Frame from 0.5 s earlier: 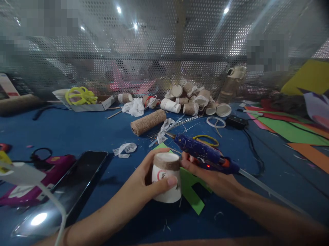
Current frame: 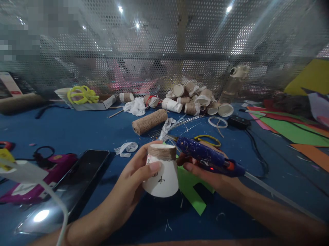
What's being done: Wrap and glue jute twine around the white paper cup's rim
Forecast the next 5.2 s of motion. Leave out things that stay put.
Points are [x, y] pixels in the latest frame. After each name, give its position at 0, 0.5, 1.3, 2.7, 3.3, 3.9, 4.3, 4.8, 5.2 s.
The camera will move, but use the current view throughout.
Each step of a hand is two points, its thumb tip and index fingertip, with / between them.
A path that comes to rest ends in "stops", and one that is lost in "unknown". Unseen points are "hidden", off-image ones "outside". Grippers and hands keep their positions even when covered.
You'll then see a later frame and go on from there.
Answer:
white paper cup: [161, 172] [171, 199] [159, 167] [156, 167] [157, 167] [157, 166] [157, 165] [156, 162] [156, 161]
blue hot glue gun: [209, 156] [210, 149] [228, 154] [229, 165] [230, 167] [231, 170] [230, 173] [228, 173] [226, 176]
jute twine strand: [178, 160] [188, 162] [184, 160] [176, 165] [177, 165] [177, 165] [178, 165] [179, 167] hidden
left hand: [164, 159]/[163, 145] [174, 196]/[180, 161] [160, 154]/[166, 147] [150, 157]/[167, 150] [154, 157]/[165, 146] [156, 159]/[163, 145] [161, 158]/[164, 142] [165, 158]/[162, 147] [167, 158]/[159, 151]
right hand: [182, 164]/[184, 159] [184, 155]/[187, 154] [217, 172]/[206, 172] [203, 165]/[213, 172] [203, 169]/[214, 173] [203, 170]/[219, 177] [203, 172]/[220, 179] [201, 172]/[219, 179] [201, 173]/[217, 179]

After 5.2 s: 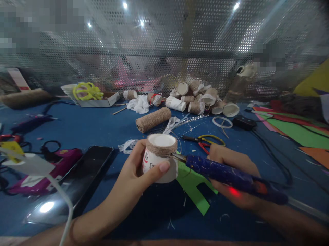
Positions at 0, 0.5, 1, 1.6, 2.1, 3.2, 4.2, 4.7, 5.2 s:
white paper cup: [161, 159] [160, 159] [159, 157] [160, 156] [159, 158] [169, 167] [171, 172] [173, 177] [170, 175]
blue hot glue gun: [232, 177] [234, 179] [232, 178] [232, 180] [232, 179] hidden [231, 159] [226, 158] [218, 163]
left hand: [173, 156]/[163, 149] [170, 159]/[162, 147] [172, 158]/[162, 145] [173, 159]/[161, 144] [168, 156]/[162, 145] [175, 159]/[177, 149] [176, 163]/[169, 144] [174, 161]/[171, 146] [183, 169]/[173, 148]

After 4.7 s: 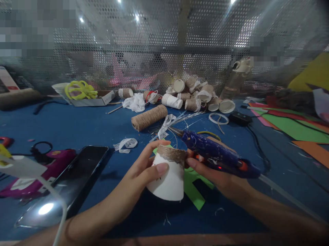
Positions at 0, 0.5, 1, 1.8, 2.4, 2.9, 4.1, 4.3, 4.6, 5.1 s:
white paper cup: [168, 174] [165, 172] [165, 172] [165, 173] [165, 170] [156, 183] [150, 176] [149, 177] [151, 179] [150, 180]
blue hot glue gun: [220, 154] [212, 159] [214, 157] [211, 154] [207, 158] [208, 161] [214, 176] [214, 179] [215, 177] [216, 179]
jute twine strand: [186, 159] [182, 162] [183, 162] [182, 162] [181, 163] [176, 172] hidden hidden hidden hidden
left hand: [169, 158]/[166, 144] [177, 167]/[168, 146] [176, 168]/[168, 146] [178, 170]/[170, 146] [178, 168]/[170, 142] [166, 175]/[159, 161] [149, 172]/[145, 154] [148, 172]/[146, 155] [146, 172]/[148, 156] [147, 175]/[146, 157]
right hand: [186, 161]/[192, 158] [180, 165]/[190, 165] [181, 165]/[191, 164] [181, 164]/[188, 160] [180, 166]/[189, 164] [180, 173]/[189, 170] [196, 181]/[212, 184] [196, 181]/[212, 185] [197, 179]/[213, 181] [196, 178]/[213, 182]

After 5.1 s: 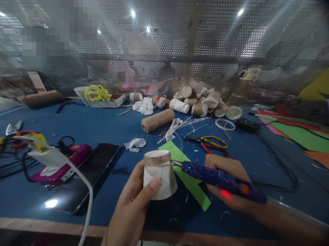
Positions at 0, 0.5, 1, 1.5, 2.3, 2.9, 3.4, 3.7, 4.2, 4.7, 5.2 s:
white paper cup: [159, 176] [160, 173] [159, 172] [159, 172] [158, 173] [158, 176] [160, 178] [160, 183] [162, 186] [165, 189] [166, 186]
blue hot glue gun: [223, 180] [225, 183] [225, 185] [225, 188] [225, 192] [216, 175] [210, 166] [215, 158] [211, 158] [207, 156] [207, 156]
left hand: [158, 170]/[156, 154] [160, 170]/[156, 156] [162, 170]/[156, 156] [163, 170]/[154, 157] [167, 170]/[154, 157] [160, 171]/[155, 159] [162, 172]/[146, 149] [160, 173]/[148, 154] [161, 174]/[151, 156] [163, 175]/[154, 157] [171, 178]/[157, 156]
right hand: [203, 178]/[219, 183] [203, 179]/[221, 184] [202, 183]/[221, 186] [205, 187]/[221, 187] [205, 186]/[221, 188] [204, 175]/[220, 182] [181, 178]/[185, 166] [183, 170]/[190, 172] [182, 168]/[189, 175] [180, 170]/[191, 175] [180, 170]/[189, 173]

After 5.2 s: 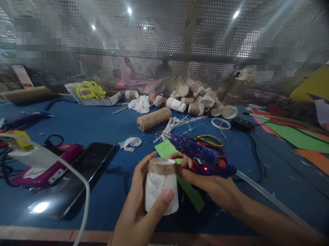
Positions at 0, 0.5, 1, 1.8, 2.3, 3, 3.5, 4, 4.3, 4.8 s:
white paper cup: [161, 187] [162, 184] [162, 183] [153, 180] [155, 185] [154, 183] [152, 185] [151, 187] [153, 185] [155, 184]
blue hot glue gun: [203, 155] [203, 156] [203, 157] [212, 170] [212, 156] [217, 168] [226, 180] [224, 181] [225, 183] [227, 188]
jute twine strand: [176, 168] [177, 169] [176, 172] [174, 179] [178, 175] [178, 179] [170, 176] [166, 178] [168, 178] [170, 177]
left hand: [167, 177]/[152, 156] [165, 177]/[152, 157] [170, 178]/[155, 160] [158, 173]/[141, 155] [158, 177]/[144, 157] [152, 172]/[143, 156] [146, 170]/[145, 152] [144, 168]/[146, 152] [145, 168]/[145, 154] [151, 169]/[147, 157]
right hand: [176, 169]/[186, 172] [178, 168]/[187, 173] [178, 170]/[187, 175] [181, 183]/[184, 179] [188, 159]/[194, 168] [191, 170]/[200, 174] [197, 182]/[214, 185] [198, 184]/[217, 187] [198, 185]/[217, 187] [202, 189]/[219, 191]

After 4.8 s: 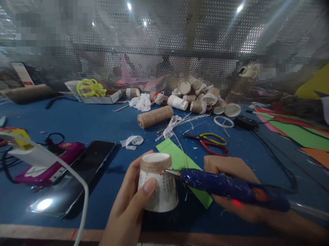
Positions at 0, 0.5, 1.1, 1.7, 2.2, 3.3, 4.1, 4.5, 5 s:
white paper cup: [158, 183] [156, 180] [154, 181] [151, 183] [151, 183] [164, 189] [166, 195] [167, 191] [167, 190]
blue hot glue gun: [233, 188] [232, 188] [231, 190] [227, 184] [225, 182] [231, 167] [213, 162] [209, 154] [206, 156]
jute twine strand: [174, 176] [174, 176] [172, 175] [170, 177] [167, 179] [186, 174] [183, 177] [182, 170] [180, 167]
left hand: [154, 168]/[149, 156] [155, 168]/[146, 154] [153, 167]/[145, 154] [148, 168]/[139, 153] [151, 171]/[144, 153] [169, 177]/[153, 162] [167, 181]/[152, 163] [166, 176]/[157, 161] [173, 177]/[157, 161]
right hand: [206, 189]/[225, 191] [206, 189]/[226, 190] [206, 190]/[225, 189] [201, 184]/[223, 187] [201, 182]/[220, 186] [193, 177]/[198, 174] [184, 175]/[192, 180] [183, 168]/[191, 174] [181, 172]/[191, 174]

